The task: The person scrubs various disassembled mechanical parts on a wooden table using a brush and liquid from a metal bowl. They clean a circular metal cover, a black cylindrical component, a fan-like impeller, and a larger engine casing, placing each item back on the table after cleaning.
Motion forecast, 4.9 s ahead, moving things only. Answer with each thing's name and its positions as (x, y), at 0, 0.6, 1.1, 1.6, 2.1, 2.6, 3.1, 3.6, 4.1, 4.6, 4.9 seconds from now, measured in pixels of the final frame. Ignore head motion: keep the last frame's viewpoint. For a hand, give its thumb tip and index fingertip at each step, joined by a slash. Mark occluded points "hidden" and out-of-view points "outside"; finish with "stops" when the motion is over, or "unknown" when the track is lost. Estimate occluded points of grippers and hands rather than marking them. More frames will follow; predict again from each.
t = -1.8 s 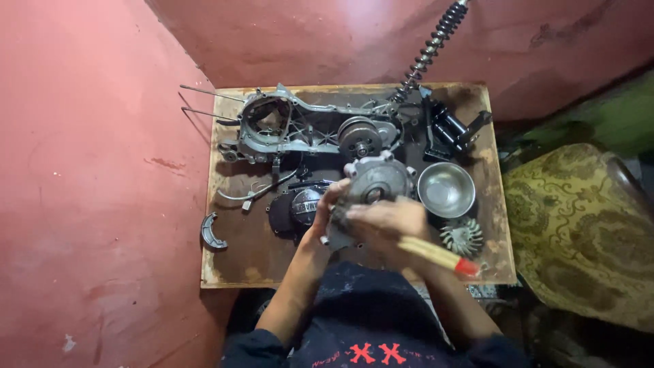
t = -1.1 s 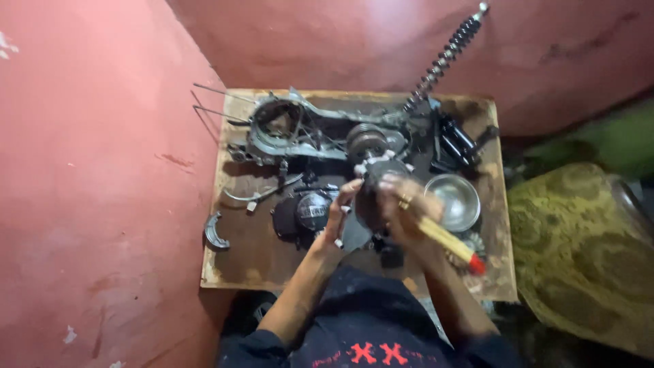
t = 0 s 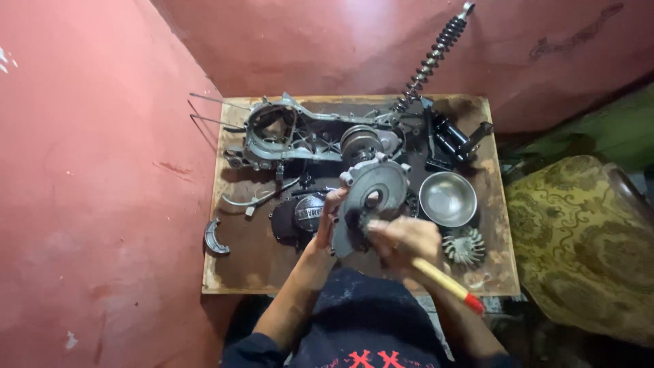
wooden brush with red tip: (420, 265) (435, 254) (415, 267) (407, 260) (406, 224) (328, 224) (265, 230) (263, 231) (276, 219) (360, 241) (419, 239)
round gray metal cover: (369, 203) (373, 205) (377, 203) (376, 200) (353, 208) (287, 232) (245, 244) (252, 249) (257, 269) stops
curved brake shoe: (212, 240) (212, 240) (212, 240) (212, 240) (212, 240) (212, 240) (212, 240) (212, 240) (220, 227) (312, 229) (363, 236)
left hand: (339, 198)/(366, 184) (343, 189)/(374, 181) (350, 181)/(379, 171) (338, 187)/(366, 173) (350, 225)/(343, 191) (282, 226)/(259, 217) (252, 239)/(225, 235) (255, 244)/(237, 236) (228, 232)/(204, 222) (287, 213)/(311, 206) (343, 206)/(376, 211)
right hand: (378, 234)/(377, 225) (398, 223)/(395, 216) (392, 203)/(387, 195) (359, 241)/(356, 237) (369, 198)/(368, 189) (296, 230)/(295, 224) (248, 235)/(255, 231) (253, 234)/(259, 229) (255, 224)/(258, 221) (330, 234)/(334, 227) (361, 241)/(384, 210)

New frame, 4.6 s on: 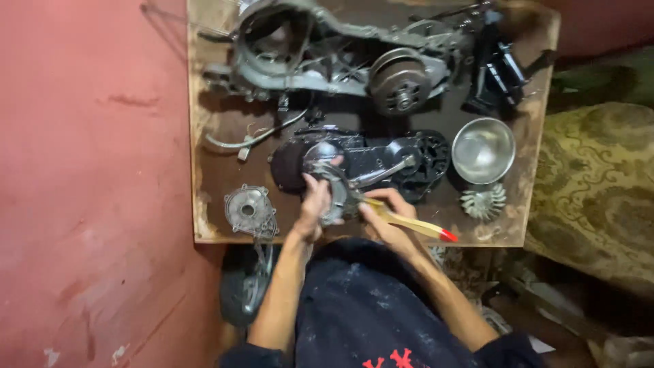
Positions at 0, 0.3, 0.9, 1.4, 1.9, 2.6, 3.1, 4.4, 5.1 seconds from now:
wooden brush with red tip: (401, 220) (507, 265) (491, 306) (483, 288) (505, 159) (496, 281) (492, 277) (538, 279) (492, 311)
curved brake shoe: (336, 192) (409, 220) (430, 215) (414, 225) (409, 225) (432, 203) (417, 206) (431, 212) (442, 210)
left hand: (310, 175)/(336, 161) (396, 189)/(430, 192) (414, 198)/(440, 211) (404, 200)/(428, 211) (409, 195)/(420, 200) (421, 184)/(434, 195) (412, 184)/(425, 189) (431, 190)/(447, 191) (443, 190)/(453, 196)
right hand: (364, 207)/(368, 197) (425, 251)/(467, 221) (455, 265)/(461, 264) (441, 260)/(445, 248) (495, 152)/(504, 149) (463, 239)/(479, 234) (475, 229)/(491, 221) (470, 246)/(483, 242) (453, 265)/(465, 264)

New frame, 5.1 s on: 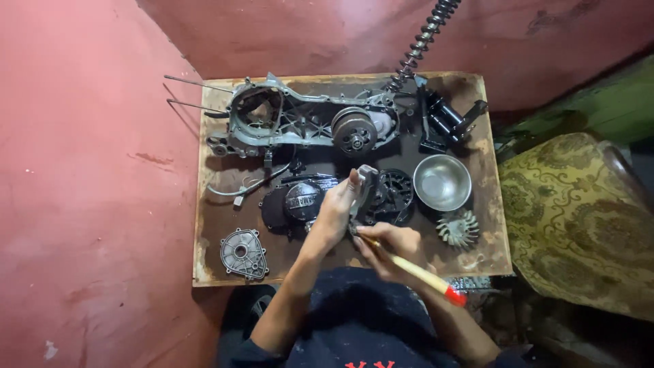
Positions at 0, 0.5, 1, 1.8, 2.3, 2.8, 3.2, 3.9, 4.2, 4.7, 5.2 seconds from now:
wooden brush with red tip: (405, 265) (410, 252) (431, 230) (427, 228) (434, 237) (441, 224) (425, 245) (444, 220) (421, 240) (437, 236) (443, 229)
curved brake shoe: (363, 196) (365, 191) (362, 198) (362, 196) (361, 182) (355, 186) (362, 177) (358, 182) (359, 177) (367, 174) (366, 171)
left hand: (349, 171)/(372, 185) (350, 168)/(371, 189) (350, 177)/(366, 196) (354, 175)/(371, 167) (360, 184)/(367, 171) (353, 183)/(351, 187) (348, 181)/(354, 182) (338, 188)/(356, 182) (336, 181)/(354, 180) (366, 186)/(368, 177) (359, 182)/(370, 180)
right hand: (366, 230)/(374, 225) (382, 203)/(392, 200) (392, 193)/(399, 187) (375, 212)/(380, 205) (377, 229)/(385, 215) (384, 200)/(390, 192) (390, 200)/(395, 200) (411, 178)/(416, 176) (387, 195)/(395, 195) (401, 186)/(413, 186) (411, 186)/(416, 180)

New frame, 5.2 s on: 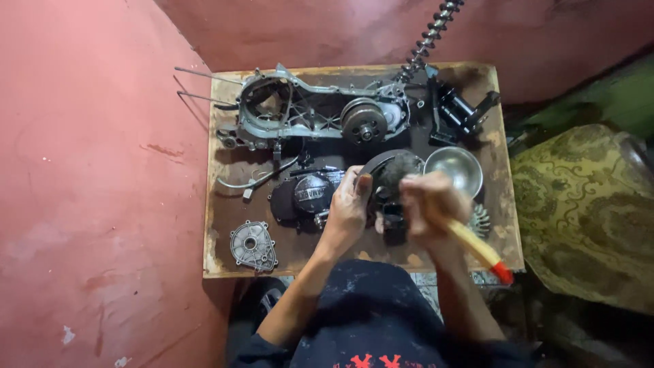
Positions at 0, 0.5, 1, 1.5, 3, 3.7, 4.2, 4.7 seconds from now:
wooden brush with red tip: (453, 225) (456, 220) (450, 232) (437, 241) (451, 224) (433, 238) (429, 244) (439, 241)
curved brake shoe: (374, 167) (377, 168) (378, 168) (374, 164) (376, 168) (372, 174) (373, 192) (368, 201)
left hand: (367, 177)/(379, 176) (363, 179)/(376, 181) (368, 175)/(381, 158) (355, 173)/(376, 158) (351, 170)/(372, 163) (364, 177)/(380, 165) (358, 177)/(383, 167) (358, 184)/(389, 183)
right hand: (420, 181)/(426, 175) (398, 200)/(407, 190) (389, 214)/(386, 204) (382, 231)/(372, 217) (410, 193)/(413, 195) (385, 222)/(379, 215) (380, 226)/(380, 217) (389, 220)/(394, 216)

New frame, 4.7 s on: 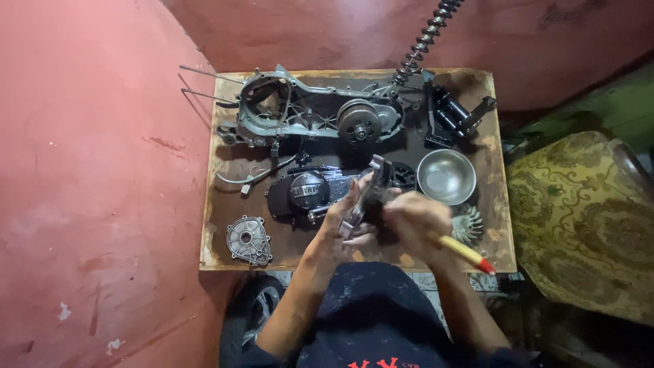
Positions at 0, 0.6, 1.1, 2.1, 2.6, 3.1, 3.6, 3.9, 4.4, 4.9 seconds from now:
wooden brush with red tip: (434, 236) (455, 220) (460, 212) (458, 219) (454, 212) (437, 197) (334, 167) (334, 159) (386, 180) (430, 198)
curved brake shoe: (366, 196) (373, 192) (377, 192) (373, 202) (370, 202) (362, 196) (303, 197) (298, 208) (332, 177) (364, 183)
left hand: (356, 180)/(387, 179) (365, 178)/(390, 182) (375, 180)/(396, 170) (379, 180)/(389, 165) (376, 194)/(387, 171) (363, 186)/(377, 175) (306, 191)/(308, 190) (297, 196)/(299, 193) (329, 172)/(339, 165) (359, 171)/(376, 156)
right hand: (386, 215)/(391, 211) (415, 187)/(428, 181) (412, 184)/(419, 182) (397, 208)/(402, 200) (398, 201)/(401, 191) (391, 195)/(392, 189) (320, 155)/(320, 147) (333, 154)/(328, 146) (352, 177)/(351, 167) (378, 189)/(377, 177)

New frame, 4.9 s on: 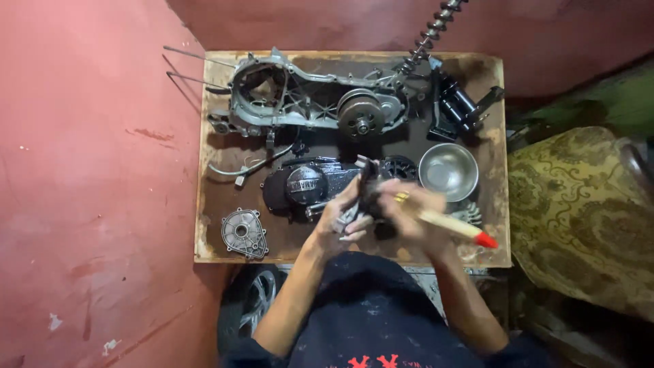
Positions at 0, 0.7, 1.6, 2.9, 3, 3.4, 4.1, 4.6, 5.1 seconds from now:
wooden brush with red tip: (432, 218) (405, 243) (436, 217) (432, 231) (437, 228) (457, 216) (455, 210) (443, 224) (433, 236)
curved brake shoe: (361, 192) (362, 190) (368, 190) (378, 170) (376, 173) (376, 167) (372, 168) (377, 169) (383, 166)
left hand: (356, 180)/(375, 162) (352, 184)/(377, 173) (368, 174)/(381, 166) (366, 180)/(369, 165) (367, 182)/(367, 166) (377, 185)/(372, 168) (373, 183)/(371, 163) (376, 180)/(374, 168) (371, 176)/(373, 165)
right hand: (377, 205)/(375, 191) (370, 216)/(365, 204) (399, 187)/(401, 176) (404, 181)/(406, 169) (384, 205)/(388, 194) (433, 171)/(439, 165) (386, 195)/(399, 194) (386, 211)/(391, 207) (389, 210)/(390, 206)

